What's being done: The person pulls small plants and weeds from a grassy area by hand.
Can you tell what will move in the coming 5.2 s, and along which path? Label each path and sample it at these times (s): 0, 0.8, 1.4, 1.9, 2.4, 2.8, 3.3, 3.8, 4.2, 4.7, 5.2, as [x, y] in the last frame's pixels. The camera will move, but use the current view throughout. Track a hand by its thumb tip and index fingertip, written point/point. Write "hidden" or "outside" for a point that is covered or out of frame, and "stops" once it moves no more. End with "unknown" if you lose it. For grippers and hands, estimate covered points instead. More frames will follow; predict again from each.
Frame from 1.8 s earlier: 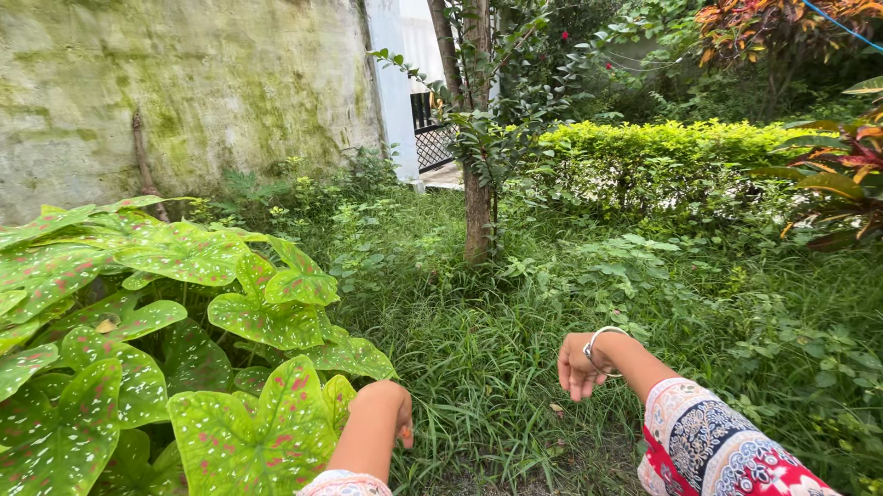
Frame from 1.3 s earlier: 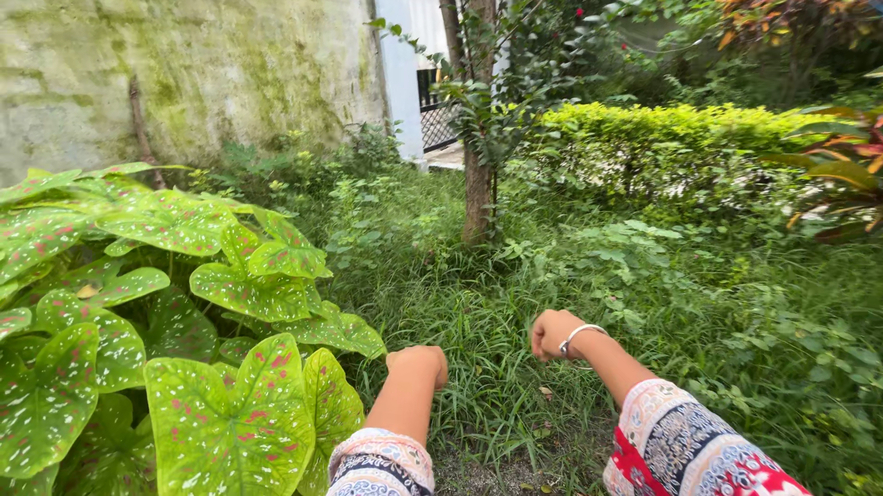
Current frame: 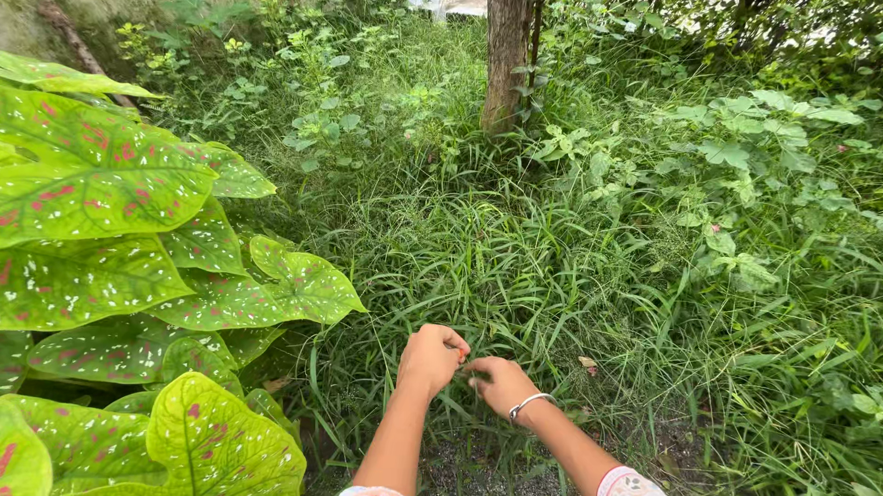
thin grass blades: hidden [495, 351] [602, 328] [559, 388] hidden hidden hidden hidden hidden hidden hidden
small grass tuft: hidden hidden hidden hidden hidden hidden hidden [479, 356] [491, 334] [529, 322] hidden
left hand: [456, 354]/[464, 351] [441, 335]/[447, 330] [468, 328]/[476, 322] [544, 374]/[542, 388] [412, 447]/[389, 439] [434, 375]/[436, 357] [442, 367]/[439, 348] [433, 364]/[435, 350] [428, 350]/[435, 330] [516, 313]/[496, 288] [448, 408]/[458, 415]
right hand: [474, 383]/[468, 366] [517, 374]/[518, 378] [614, 329]/[607, 336] [578, 393]/[581, 409] outside [531, 394]/[523, 390] [466, 383]/[463, 355] [477, 361]/[486, 370] [511, 349]/[521, 354] [549, 327]/[555, 339] [556, 486]/[556, 488]

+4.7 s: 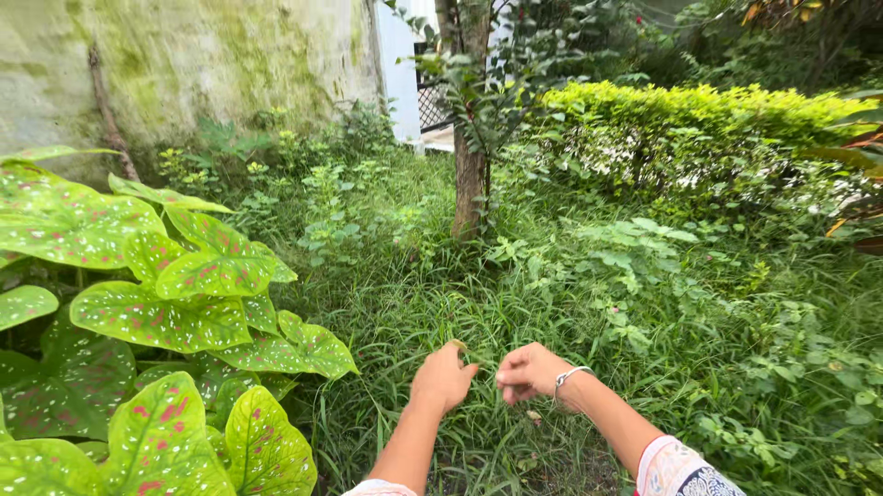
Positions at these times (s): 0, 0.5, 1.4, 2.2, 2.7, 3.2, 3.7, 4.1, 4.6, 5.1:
wispy grass clump: hidden hidden hidden [514, 409] [527, 396] [535, 426] [503, 469] hidden hidden hidden
left hand: [477, 367]/[464, 350] [429, 447]/[436, 453] [452, 410]/[456, 403] [442, 425]/[449, 414] [449, 398]/[455, 384] [512, 396]/[503, 362] [475, 380]/[481, 380] [425, 460]/[427, 468] [450, 413]/[453, 411] [501, 351]/[499, 345]
right hand: [500, 375]/[504, 384] [508, 493]/outside [559, 406]/[555, 406] [521, 413]/[518, 412] [542, 394]/[540, 395] [522, 382]/[524, 388] [495, 405]/[486, 381] [512, 465]/[512, 462] [590, 425]/[581, 419] [608, 371]/[602, 374]

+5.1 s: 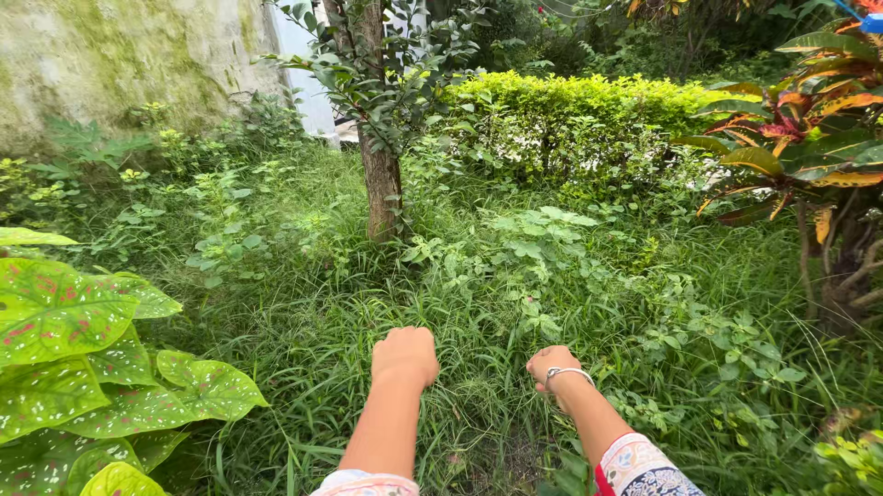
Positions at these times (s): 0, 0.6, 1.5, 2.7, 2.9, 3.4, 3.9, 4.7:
leafy green weed: hidden hidden hidden [620, 349] [617, 357] [626, 340] [539, 324] [567, 323]
left hand: [420, 363]/[419, 356] [572, 348]/[558, 331] [536, 344]/[530, 337] [572, 349]/[580, 335] [596, 356]/[607, 337] [595, 344]/[598, 344] [524, 335]/[541, 332] [547, 320]/[560, 317]
right hand: [535, 364]/[529, 367] [537, 365]/[540, 371] [608, 396]/[605, 379] [623, 373]/[615, 364] [630, 366]/[629, 354] [632, 331]/[623, 334] [584, 361]/[586, 352] [615, 346]/[609, 349]

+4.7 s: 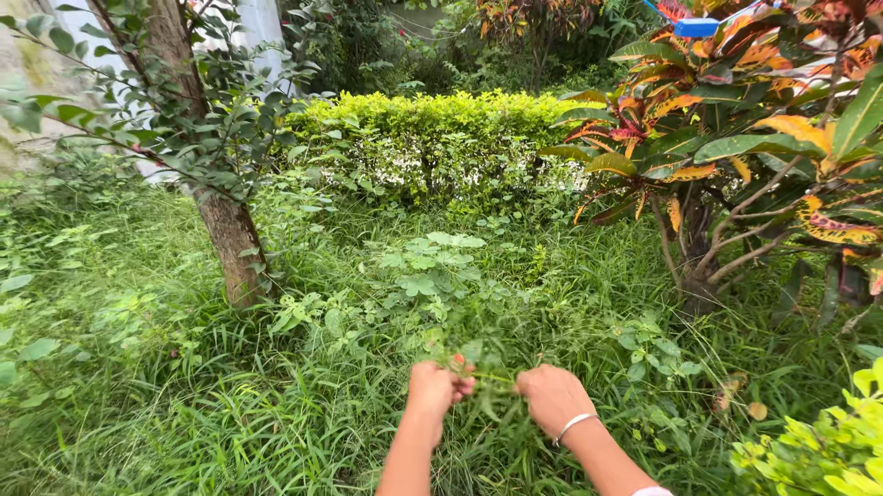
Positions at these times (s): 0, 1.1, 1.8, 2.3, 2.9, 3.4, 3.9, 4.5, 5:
leafy green weed: [476, 375] [334, 445] hidden hidden hidden hidden hidden hidden hidden
thin weed sprigs: hidden hidden hidden hidden hidden [569, 378] [536, 298] [521, 309] [534, 335]
left hand: [455, 378]/[468, 370] [215, 378]/[149, 430] [411, 363]/[390, 369] [542, 392]/[523, 387] [520, 392]/[503, 382] [565, 391]/[533, 371] [546, 311]/[570, 358] [511, 325]/[522, 348] [531, 359]/[537, 369]
right hand: [529, 388]/[525, 391] [423, 442]/[410, 446] [440, 411]/[451, 408] [558, 396]/[558, 384] [604, 476]/[607, 486] [575, 394]/[575, 397] [546, 326]/[535, 325] [678, 404]/[654, 377] [643, 443]/[614, 427]

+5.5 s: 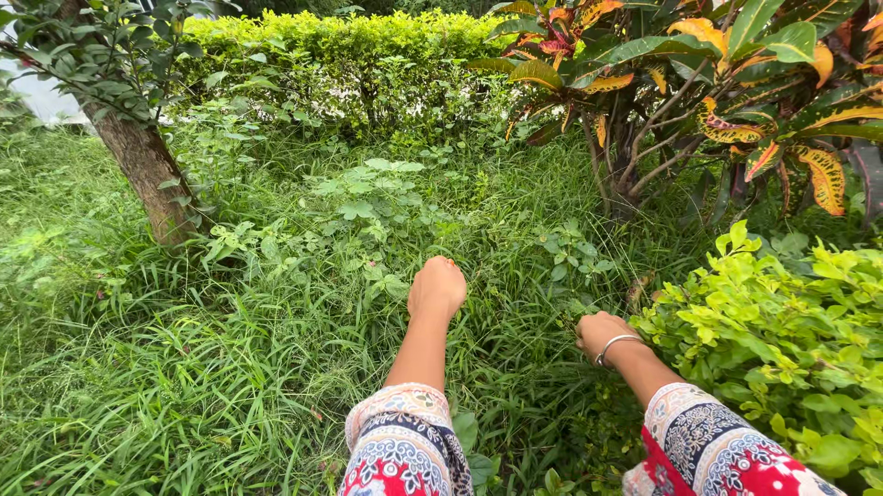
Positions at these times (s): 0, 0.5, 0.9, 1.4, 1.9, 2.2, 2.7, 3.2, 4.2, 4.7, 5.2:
thin weed sprigs: [444, 241] [457, 244] [473, 233] [444, 230] [399, 240] [405, 249] [419, 263] [430, 263] [446, 233] [443, 249] [444, 259]
left hand: [448, 264]/[451, 274] [468, 266]/[464, 272] [485, 260]/[477, 260] [450, 252]/[453, 260] [401, 269]/[406, 273] [412, 272]/[413, 280] [423, 289]/[427, 290] [433, 291]/[434, 293] [450, 268]/[453, 265] [448, 282]/[449, 282] [454, 287]/[449, 288]
right hand: [580, 345]/[586, 343] [539, 281]/[539, 281] [497, 237]/[494, 243] [482, 228]/[482, 229] [586, 251]/[589, 243] [552, 297]/[574, 278] [542, 304]/[542, 305] [538, 309]/[538, 312] [552, 321]/[552, 322] [540, 301]/[543, 298] [508, 273]/[501, 274]

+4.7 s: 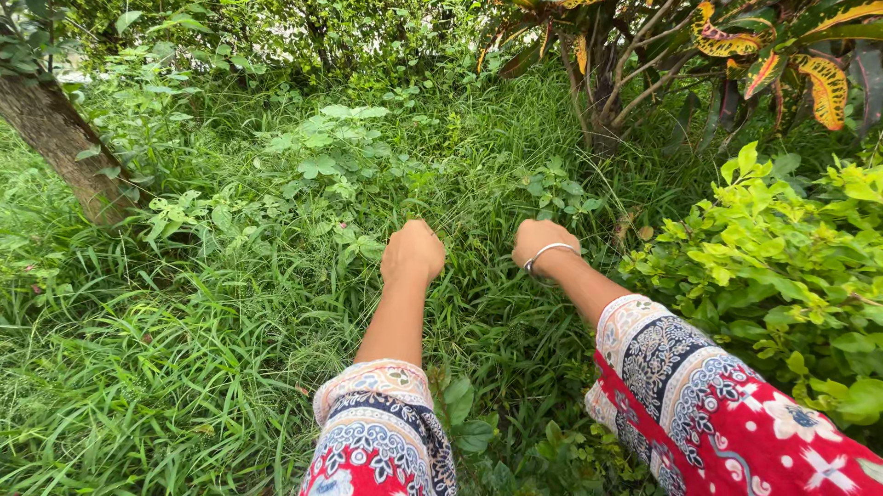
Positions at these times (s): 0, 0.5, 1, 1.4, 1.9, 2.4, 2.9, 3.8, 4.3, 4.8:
thin weed sprigs: [418, 205] [420, 217] [420, 184] [387, 147] [440, 124] [332, 174] [333, 187] [448, 147] [462, 135] [398, 184]
left hand: [427, 242]/[428, 241] [434, 246]/[429, 248] [432, 216]/[433, 214] [389, 172]/[410, 169] [446, 143]/[466, 168] [340, 195]/[368, 210] [337, 208]/[349, 225] [449, 160]/[471, 180] [475, 173]/[470, 182] [400, 209]/[414, 221]
right hand: [526, 252]/[529, 248] [490, 225]/[483, 227] [483, 132]/[470, 136] [458, 141]/[458, 126] [471, 167]/[458, 144] [521, 250]/[512, 231] [477, 277]/[473, 277] [456, 163]/[450, 169] [515, 147]/[505, 140] [497, 242]/[490, 234]

